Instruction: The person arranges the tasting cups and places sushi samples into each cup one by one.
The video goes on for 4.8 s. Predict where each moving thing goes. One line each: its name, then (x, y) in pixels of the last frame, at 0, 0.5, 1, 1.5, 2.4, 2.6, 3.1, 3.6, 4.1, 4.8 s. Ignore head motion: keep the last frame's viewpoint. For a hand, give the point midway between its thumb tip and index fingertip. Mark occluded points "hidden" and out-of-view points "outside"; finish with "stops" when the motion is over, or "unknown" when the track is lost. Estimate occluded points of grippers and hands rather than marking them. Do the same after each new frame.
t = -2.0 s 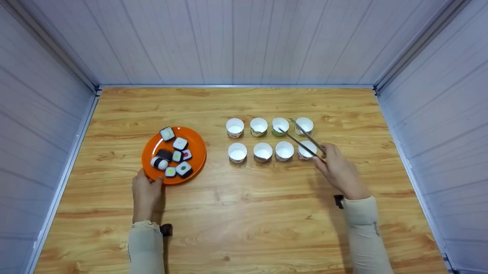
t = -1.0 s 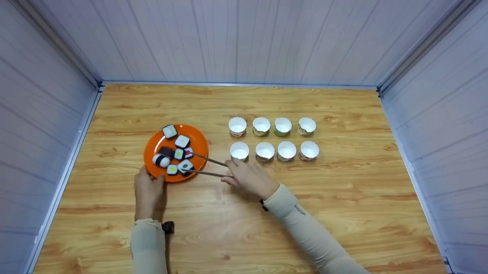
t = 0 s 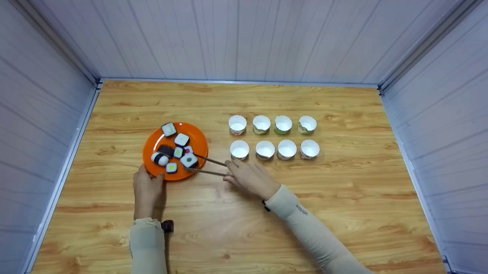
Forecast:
wooden tongs: (213, 167) (246, 138) (257, 131) (256, 132) (232, 137) (217, 140) (202, 144) (200, 145) (209, 142) (273, 129)
sushi roll with dark green dot: (189, 161) (225, 127) (238, 120) (238, 123) stops
sushi roll with plain white top: (182, 140) (182, 140) (182, 140) (182, 140) (182, 140) (182, 140) (182, 140) (183, 140) (189, 135) (253, 116)
right hand: (223, 170) (254, 144) (264, 135) (264, 137) (240, 141) (226, 144) (210, 148) (209, 148) (219, 147) (278, 137)

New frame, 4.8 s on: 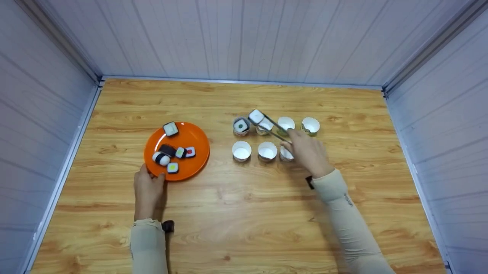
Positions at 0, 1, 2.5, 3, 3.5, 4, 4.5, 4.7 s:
wooden tongs: (276, 130) (283, 132) (201, 159) (200, 158) (217, 152) (275, 138) (303, 138) (303, 138)
sushi roll with plain white top: (256, 117) (265, 125) stops
small sushi roll with light green center: (181, 153) (181, 153) (180, 153) (181, 153) (195, 145) (254, 124) (286, 124) (285, 125)
right hand: (281, 138) (288, 139) (212, 163) (210, 160) (226, 156) (281, 145) (307, 145) (306, 145)

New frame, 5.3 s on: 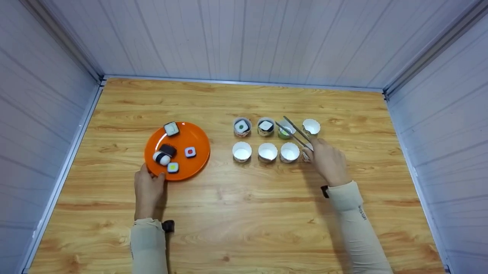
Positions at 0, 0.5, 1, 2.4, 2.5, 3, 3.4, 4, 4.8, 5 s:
wooden tongs: (297, 135) (250, 141) (213, 158) (234, 148) (245, 146) (316, 137) (326, 139) (326, 140) (246, 137) (219, 146)
sushi roll with red dot: (190, 152) (190, 152) (190, 152) (214, 138) (225, 134) (299, 121) (312, 122) (307, 125) stops
right hand: (303, 145) (258, 148) (222, 163) (243, 156) (254, 153) (318, 146) (330, 148) (330, 149) (255, 143) (229, 151)

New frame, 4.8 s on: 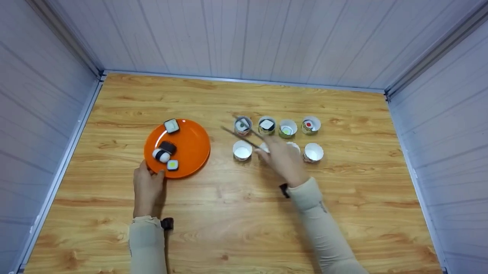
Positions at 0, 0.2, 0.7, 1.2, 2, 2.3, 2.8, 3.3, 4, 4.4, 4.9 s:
wooden tongs: (247, 135) (219, 145) (189, 151) (186, 151) (187, 150) (196, 150) (244, 155) (264, 157) (261, 158) (242, 156) (197, 158)
dark-topped nigiri sushi: (168, 147) (168, 147) (168, 147) (168, 147) (169, 144) (176, 142) (222, 143) (244, 146) (242, 152) stops
right hand: (255, 142) (229, 149) (198, 155) (196, 157) (198, 157) (207, 156) (252, 162) (271, 164) (269, 164) (250, 163) (207, 163)

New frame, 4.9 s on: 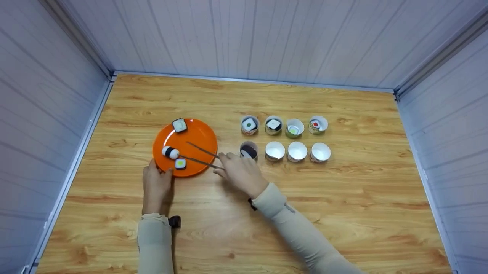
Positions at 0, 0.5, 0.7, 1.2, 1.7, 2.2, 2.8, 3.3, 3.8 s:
wooden tongs: (204, 157) (191, 158) (190, 159) (190, 159) (208, 156) (260, 154) (297, 161) (294, 162) (288, 158)
white nigiri sushi with black band: (171, 152) (171, 152) (171, 152) (171, 152) (186, 146) (240, 141) (277, 147) (274, 151) (272, 150)
right hand: (214, 162) (201, 165) (200, 166) (200, 165) (218, 161) (268, 162) (302, 169) (301, 172) (294, 167)

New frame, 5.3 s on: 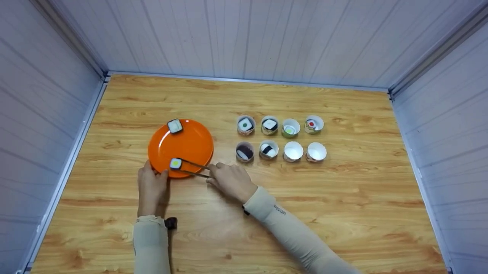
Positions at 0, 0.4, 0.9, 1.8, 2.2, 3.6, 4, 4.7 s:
wooden tongs: (196, 170) (200, 167) (247, 163) (313, 164) (310, 162) (209, 129) (191, 127) (191, 130)
sushi roll with yellow center: (176, 164) (180, 161) (225, 153) (295, 149) (289, 151) stops
right hand: (206, 174) (212, 173) (256, 170) (318, 175) (318, 175) (218, 132) (202, 130) (199, 131)

